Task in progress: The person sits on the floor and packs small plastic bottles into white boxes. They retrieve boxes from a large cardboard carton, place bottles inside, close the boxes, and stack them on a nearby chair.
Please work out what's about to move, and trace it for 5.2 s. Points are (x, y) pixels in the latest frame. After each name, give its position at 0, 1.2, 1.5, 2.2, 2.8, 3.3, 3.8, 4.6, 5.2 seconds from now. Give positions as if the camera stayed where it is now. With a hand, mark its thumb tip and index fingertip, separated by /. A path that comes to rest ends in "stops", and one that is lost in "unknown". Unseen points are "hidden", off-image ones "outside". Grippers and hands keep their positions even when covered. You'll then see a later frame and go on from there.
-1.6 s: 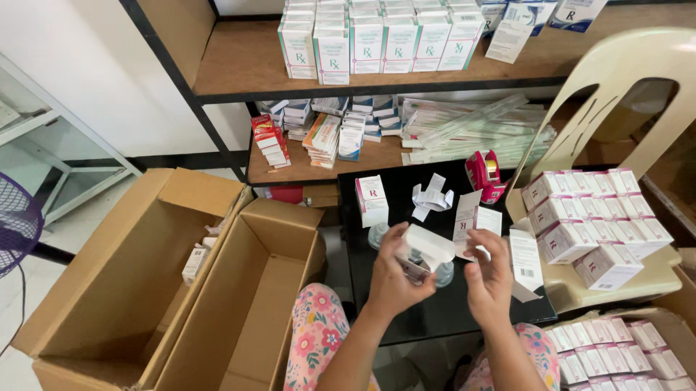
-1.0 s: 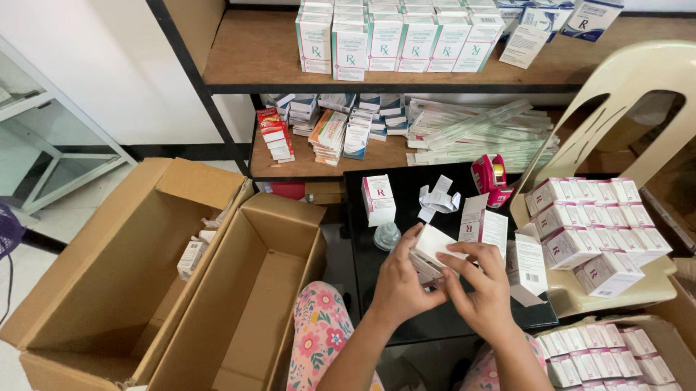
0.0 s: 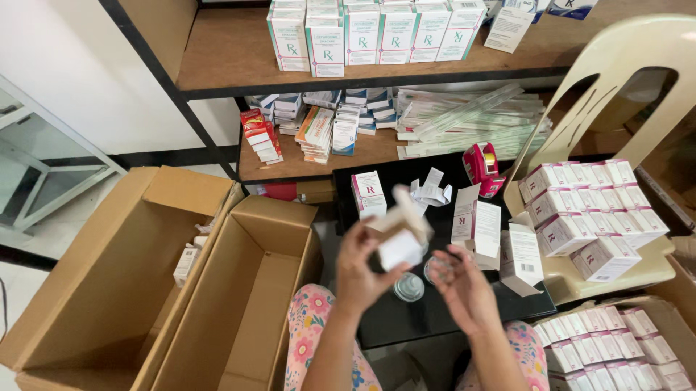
white and pink Rx box: (399, 234) (386, 257) (382, 258) (382, 256) (384, 255) (381, 261) (381, 261) (381, 261) (379, 252)
small clear plastic bottle: (437, 268) (437, 268) (437, 268) (437, 268) (436, 266) (453, 274) (450, 271) (449, 272) (410, 267)
white label strip: hidden (466, 202) (462, 270) (439, 251) (431, 249) (438, 263) (436, 277) (443, 272) (400, 268)
left hand: (405, 265)/(384, 234) (406, 285)/(367, 251) (408, 296)/(377, 265) (426, 307)/(413, 279) (413, 293)/(397, 266) (441, 307)/(422, 261) (448, 297)/(431, 254) (448, 308)/(463, 302) (368, 266)/(368, 253)
right hand: (469, 257)/(452, 250) (467, 213)/(476, 203) (470, 259)/(472, 256) (451, 267)/(452, 254) (427, 284)/(441, 249) (441, 294)/(451, 256) (445, 291)/(451, 258) (460, 274)/(449, 269) (410, 282)/(412, 249)

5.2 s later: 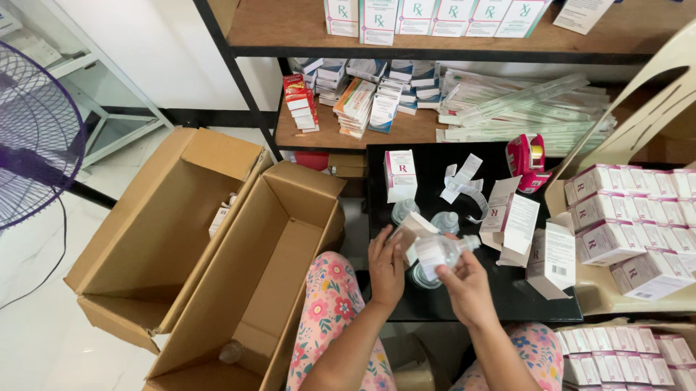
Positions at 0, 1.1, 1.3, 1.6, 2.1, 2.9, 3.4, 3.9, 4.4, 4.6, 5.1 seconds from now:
white and pink Rx box: (411, 234) (393, 241) (392, 243) (391, 242) (393, 242) (393, 239) (394, 239) (397, 241) (391, 245) (387, 241) (560, 247)
small clear plastic bottle: (442, 253) (388, 247) (388, 245) (388, 245) (388, 245) (385, 244) (385, 245) (387, 243) hidden hidden hidden
left hand: (398, 246)/(400, 234) (397, 274)/(378, 221) (398, 271)/(377, 219) (397, 270)/(377, 219) (398, 271)/(380, 218) (371, 236)/(380, 221) (371, 234)/(381, 221) (401, 283)/(381, 220) (396, 269)/(377, 226) (392, 261)/(380, 230) (444, 263)/(413, 216)
right hand: (438, 268)/(446, 236) (400, 261)/(383, 240) (402, 262)/(381, 234) (396, 262)/(384, 230) (391, 260)/(391, 235) (397, 277)/(390, 263) (396, 280)/(385, 257) (416, 240)/(418, 231) (387, 251)/(391, 239) (377, 259)/(381, 241) (569, 275)/(602, 264)

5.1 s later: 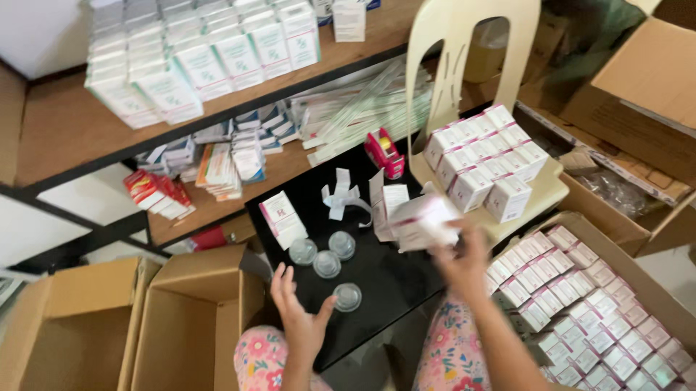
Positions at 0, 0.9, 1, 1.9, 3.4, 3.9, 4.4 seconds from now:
white and pink Rx box: (424, 223) (538, 182) (540, 183) (531, 182) stops
white and pink Rx box: (388, 204) (388, 204) (388, 204) (388, 204) (369, 229) (240, 289) (270, 272)
left hand: (336, 294)/(290, 267) (306, 286)/(276, 268) (303, 286)/(274, 268) (293, 291)/(270, 277) (323, 318)/(302, 276) (253, 310)/(214, 310) (282, 296)/(240, 288)
right hand: (436, 245)/(450, 225) (513, 207)/(551, 188) (514, 207)/(553, 189) (464, 205)/(471, 197) (404, 269)/(409, 265) (359, 262)/(359, 255) (372, 240)/(377, 228)

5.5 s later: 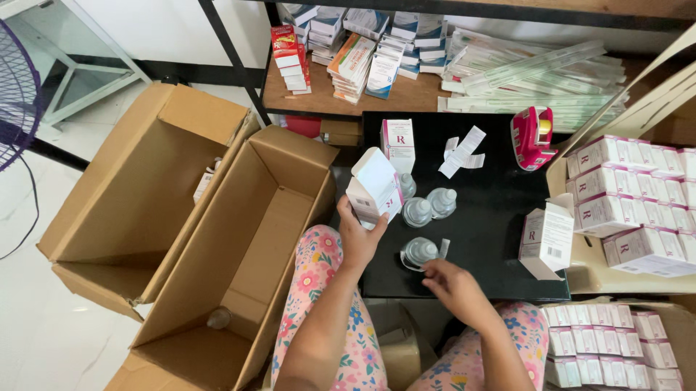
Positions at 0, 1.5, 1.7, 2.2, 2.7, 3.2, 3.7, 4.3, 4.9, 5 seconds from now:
white and pink Rx box: (375, 189) (417, 235) (413, 236) (430, 248) (508, 271) (508, 271) (508, 271) (468, 263) (480, 265) (464, 255)
small clear plastic bottle: (419, 253) (455, 246) (456, 246) (510, 241) (461, 258) (454, 247) (458, 247) (552, 249) (550, 250) (527, 244)
white label strip: (442, 251) hidden hidden (490, 233) (439, 250) (433, 248) (486, 249) (550, 249) (527, 246) hidden
left hand: (387, 216)/(352, 193) (419, 252)/(423, 236) (427, 260)/(436, 238) (453, 283)/(430, 237) (471, 301)/(432, 215) (464, 270)/(448, 226) (459, 271)/(479, 263) (464, 288)/(502, 250) (457, 285)/(478, 240) (456, 279)/(459, 231)
right hand: (427, 283)/(428, 268) (443, 264)/(463, 226) (442, 259)/(460, 227) (485, 252)/(516, 223) (450, 281)/(461, 236) (460, 259)/(458, 235) (468, 255)/(455, 242) (570, 261)/(558, 242) (543, 257)/(560, 242) (515, 248)/(537, 236)

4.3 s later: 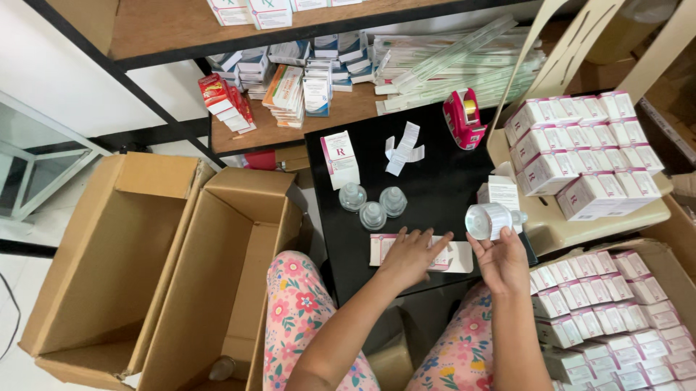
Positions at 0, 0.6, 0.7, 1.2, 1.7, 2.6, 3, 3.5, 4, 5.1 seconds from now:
white and pink Rx box: (422, 253) (425, 253) (407, 248) (405, 244) (401, 251) (408, 250) (398, 234) (401, 240) (397, 238) (406, 243)
small clear plastic bottle: (493, 220) (494, 221) (474, 220) (441, 218) (441, 218) (441, 218) (441, 218) (440, 219) (443, 221) (390, 244)
white label strip: (499, 219) (481, 222) hidden hidden hidden hidden hidden hidden hidden hidden
left hand: (426, 278)/(449, 233) (411, 278)/(416, 231) (408, 273)/(396, 227) (401, 264)/(389, 228) (408, 267)/(387, 226) (408, 276)/(396, 239) (400, 264)/(395, 241) (401, 264)/(405, 254) (400, 261)/(406, 251) (403, 262)/(386, 232)
right hand: (507, 228)/(497, 212) (486, 230)/(500, 212) (462, 228)/(481, 210) (449, 240)/(467, 212) (402, 255)/(403, 240) (426, 240)/(402, 240) (431, 237)/(465, 221) (424, 237)/(465, 207) (434, 229)/(466, 214) (412, 261)/(388, 226)

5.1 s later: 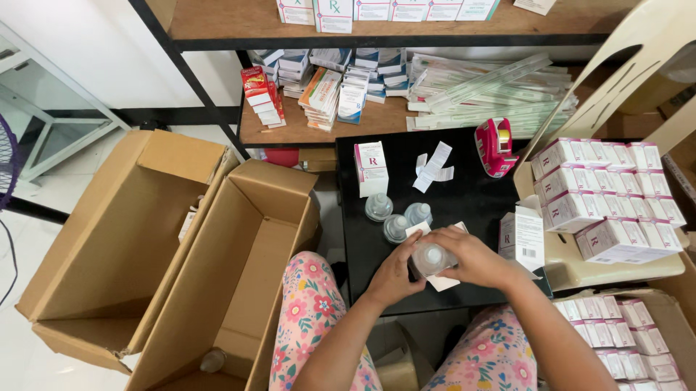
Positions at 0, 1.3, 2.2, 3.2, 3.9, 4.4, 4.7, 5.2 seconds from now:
white and pink Rx box: (435, 258) (428, 256) (530, 253) (661, 233) stops
white and pink Rx box: (523, 238) (523, 238) (523, 238) (514, 227) (449, 274) (348, 224) (354, 230) (369, 229)
left hand: (426, 276)/(417, 245) (435, 277)/(412, 236) (468, 289)/(450, 244) (452, 276)/(442, 246) (435, 282)/(428, 246) (335, 220)/(301, 204) (338, 220)/(316, 202) (371, 238)/(346, 197)
right hand: (440, 277)/(421, 239) (433, 267)/(435, 254) (542, 272)/(575, 276) (502, 242)/(542, 221) (504, 270)/(459, 258) (424, 251)/(424, 241) (439, 189)/(438, 183) (430, 197)/(428, 188)

